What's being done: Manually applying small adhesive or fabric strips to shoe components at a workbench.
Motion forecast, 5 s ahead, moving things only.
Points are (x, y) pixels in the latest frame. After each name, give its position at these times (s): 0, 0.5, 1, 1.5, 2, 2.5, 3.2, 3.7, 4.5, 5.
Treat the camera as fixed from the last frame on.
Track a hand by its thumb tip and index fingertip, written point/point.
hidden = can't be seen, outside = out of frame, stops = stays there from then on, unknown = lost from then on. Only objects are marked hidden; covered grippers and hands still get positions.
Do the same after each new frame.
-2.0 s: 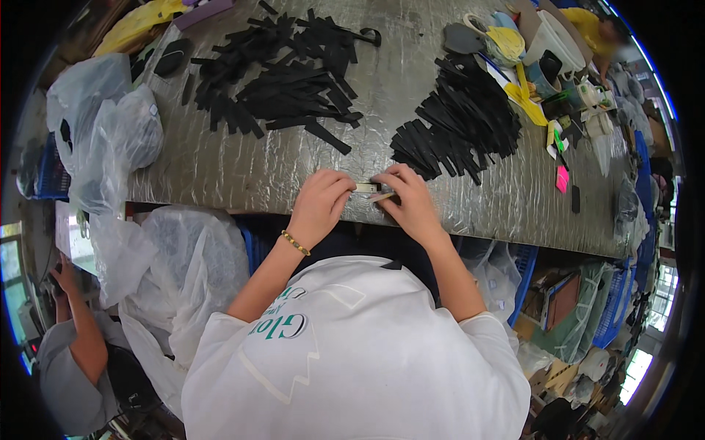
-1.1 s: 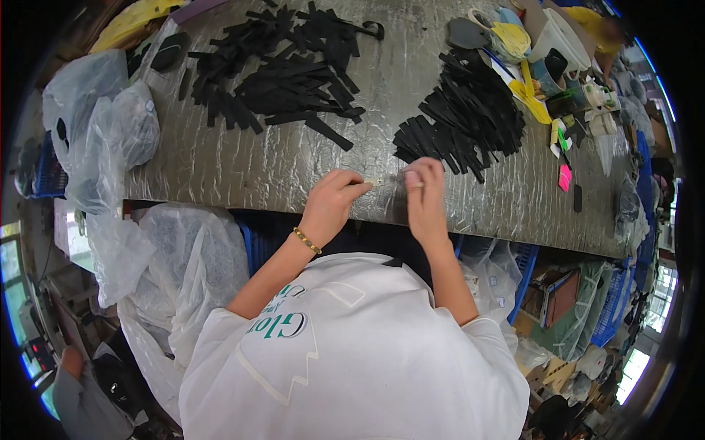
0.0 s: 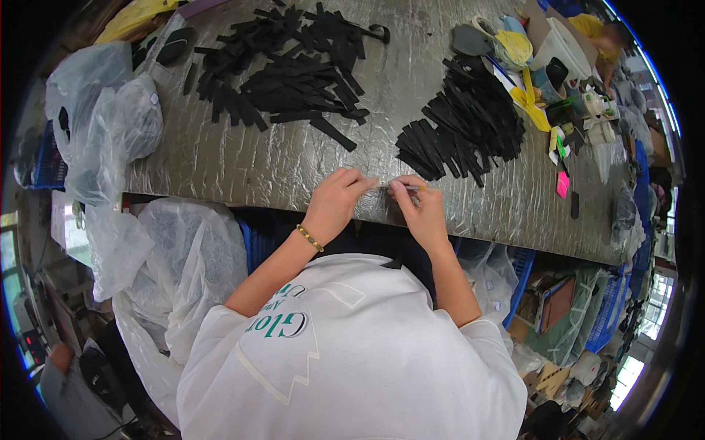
pale yellow flat template strip: (371, 183) (365, 184) (366, 179) (302, 151) (337, 156) (330, 150) (372, 188) (376, 188) stops
thin marking pen: (410, 187) (389, 186) (376, 184) (397, 167) (365, 188) (362, 173) (390, 200) (395, 201) (418, 188) (413, 191)
black fabric strip: (386, 187) (386, 193) (359, 185) (403, 158) hidden hidden hidden hidden hidden hidden
black fabric strip: (334, 134) (334, 134) (334, 134) (334, 134) (350, 157) (345, 157) (393, 191) (399, 198) (416, 196) (412, 198)
left hand: (358, 194)/(376, 178) (359, 190)/(373, 162) (352, 190)/(356, 178) (297, 164)/(295, 158) (323, 170)/(323, 162) (319, 165)/(319, 157) (357, 199)/(363, 192) (357, 205)/(372, 194) (356, 206)/(381, 193) (358, 203)/(380, 188)
right hand: (393, 186)/(391, 187) (375, 185)/(374, 182) (380, 190)/(378, 173) (392, 166)/(399, 156) (369, 173)/(370, 165) (364, 165)/(367, 158) (381, 198)/(392, 185) (387, 197)/(395, 191) (398, 187)/(396, 187) (394, 191)/(393, 189)

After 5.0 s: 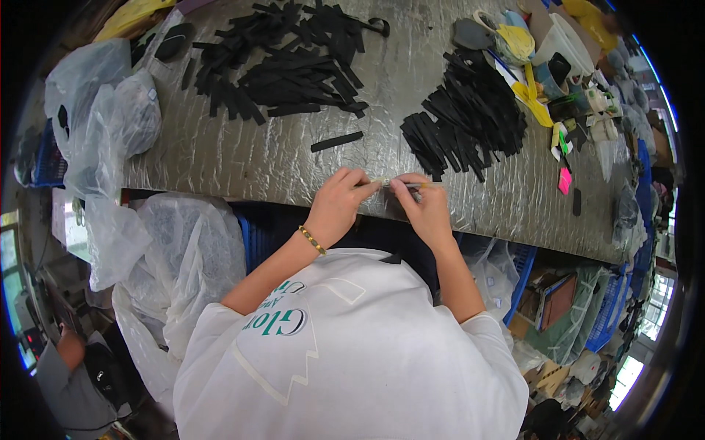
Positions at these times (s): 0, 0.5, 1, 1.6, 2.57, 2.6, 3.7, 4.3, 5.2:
pale yellow flat template strip: (377, 183) (368, 183) (367, 180) (356, 153) (366, 177) (366, 176) (359, 175) (358, 177) (320, 152)
thin marking pen: (412, 185) (392, 186) (382, 184) (415, 180) (419, 173) (419, 174) (391, 175) (371, 180) (432, 125)
black fabric strip: (411, 192) (392, 193) (362, 186) (408, 158) (419, 163) (419, 163) (419, 163) (419, 163) hidden
black fabric strip: (337, 142) (337, 142) (337, 142) hidden hidden hidden (386, 183) (365, 171) (424, 118)
left hand: (357, 197)/(379, 182) (361, 191)/(376, 161) (359, 188)/(365, 175) (340, 167)/(347, 160) (348, 191)/(368, 179) (348, 191)/(368, 179) (352, 182)/(367, 155) (350, 182)/(358, 161) (316, 164)/(313, 157)
right hand: (393, 185)/(393, 183) (375, 185)/(375, 182) (388, 188)/(383, 172) (413, 179)/(419, 165) (404, 168)/(400, 170) (400, 169)/(396, 172) (370, 177)/(369, 175) (378, 182)/(371, 166) (427, 122)/(431, 114)

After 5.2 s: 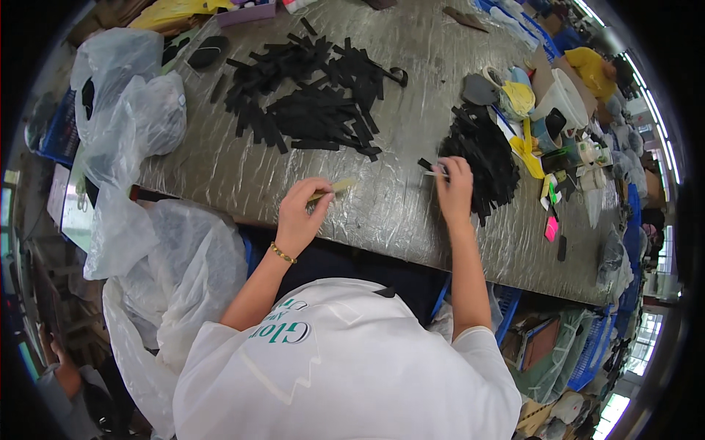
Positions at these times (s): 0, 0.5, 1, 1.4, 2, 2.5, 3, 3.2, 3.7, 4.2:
pale yellow flat template strip: (335, 188) (346, 176) (378, 204) (377, 214) (374, 212) (371, 210) (374, 210) stops
thin marking pen: (436, 174) (398, 167) (377, 250) (379, 255) (388, 227) (390, 226) (411, 211) (419, 211) (411, 212) (410, 215)
black fabric strip: hidden (384, 173) (377, 217) (379, 221) (388, 216) (393, 215) (398, 209) (401, 212) (409, 220) (405, 222)
left hand: (329, 198)/(328, 191) (339, 193)/(337, 182) (369, 208)/(370, 202) (363, 220)/(369, 212) (351, 219)/(363, 212) (350, 223)/(373, 213) (356, 222)/(378, 213) (357, 222)/(378, 214) unknown
right hand: (431, 170)/(436, 164) (387, 175)/(389, 169) (387, 235)/(382, 222) (385, 238)/(387, 227) (381, 222)/(389, 214) (383, 221)/(391, 214) (402, 212)/(402, 211) (416, 204)/(405, 210) (396, 209)/(394, 212) (390, 213)/(389, 213)

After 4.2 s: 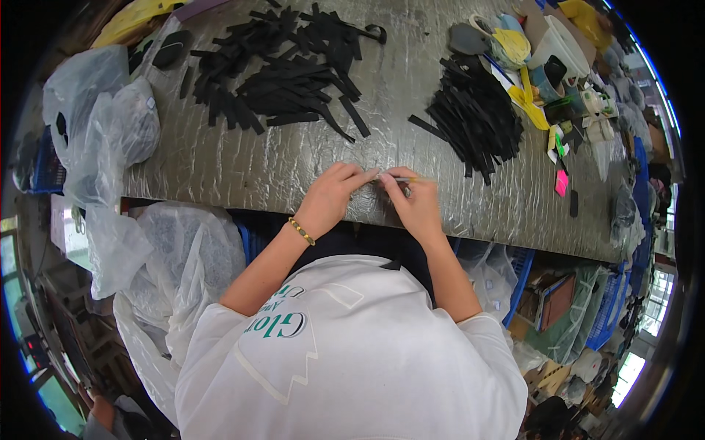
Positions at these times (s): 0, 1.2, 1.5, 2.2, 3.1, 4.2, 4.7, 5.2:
pale yellow flat template strip: (369, 176) (343, 162) (309, 151) (361, 174) (367, 179) (361, 178) (363, 179) (330, 153)
thin marking pen: (405, 179) (374, 191) (404, 165) (380, 211) (411, 174) (392, 179) (373, 185) (377, 203)
black fabric strip: (401, 187) (354, 179) (419, 143) (442, 144) stops
black fabric strip: (336, 128) (336, 128) (336, 128) (365, 181) (388, 179) (389, 187) (370, 173) (359, 173)
left hand: (350, 191)/(375, 173) (330, 177)/(331, 168) (305, 163)/(303, 155) (344, 184)/(348, 177) (353, 193)/(371, 182) (354, 186)/(370, 150) (353, 186)/(366, 154) (317, 166)/(316, 160)
right hand: (383, 180)/(383, 179) (374, 187)/(372, 170) (397, 163)/(404, 149) (381, 193)/(381, 182) (403, 169)/(398, 173) (369, 180)/(370, 178) (377, 187)/(374, 171) (380, 189)/(382, 176)

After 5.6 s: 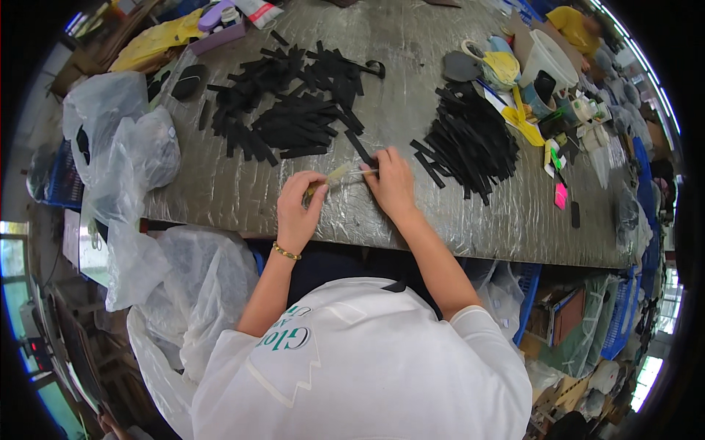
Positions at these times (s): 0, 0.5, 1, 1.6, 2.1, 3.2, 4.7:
pale yellow flat template strip: (332, 177) (368, 203) (372, 203) (373, 203) (373, 203) (370, 203) (317, 183)
thin marking pen: (363, 172) (388, 213) (390, 218) (419, 190) (410, 197) (396, 202) (356, 141)
black fabric strip: (360, 150) (373, 205) (391, 208) (392, 203) (407, 205) (394, 208) hidden
left hand: (321, 190)/(320, 182) (350, 215)/(355, 206) (356, 217)/(365, 208) (358, 219)/(372, 205) (361, 218)/(373, 206) (362, 212)/(371, 188) (314, 196)/(310, 190)
right hand: (366, 170)/(375, 162) (385, 208)/(389, 192) (380, 211)/(389, 206) (418, 181)/(405, 189) (393, 196)/(391, 199) (378, 203)/(379, 202) (361, 148)/(367, 133)

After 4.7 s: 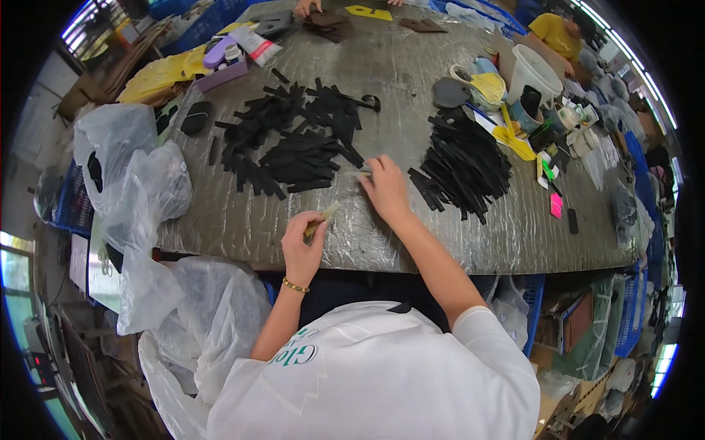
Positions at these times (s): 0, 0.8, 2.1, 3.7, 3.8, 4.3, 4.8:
pale yellow flat template strip: (325, 214) (377, 235) (384, 237) (381, 228) (372, 207) (369, 218) (367, 231)
thin marking pen: (360, 174) (402, 248) (418, 233) (389, 233) (395, 236) (420, 230) (382, 240)
black fabric strip: (352, 157) (380, 240) (416, 239) (376, 240) (370, 240) (418, 206) (423, 209)
black fabric strip: (348, 151) (360, 196) (360, 196) (360, 196) (359, 195) (362, 215) (365, 235)
left hand: (323, 227)/(319, 221) (364, 244)/(364, 237) (371, 250)/(384, 240) (368, 237)/(371, 228) (360, 214)/(360, 207) (355, 230)/(362, 223) (357, 242)/(359, 233)
right hand: (365, 180)/(370, 166) (393, 244)/(399, 228) (401, 233)/(400, 235) (392, 237)/(388, 222) (390, 238)/(389, 222) (414, 231)/(416, 214) (377, 240)/(377, 228)

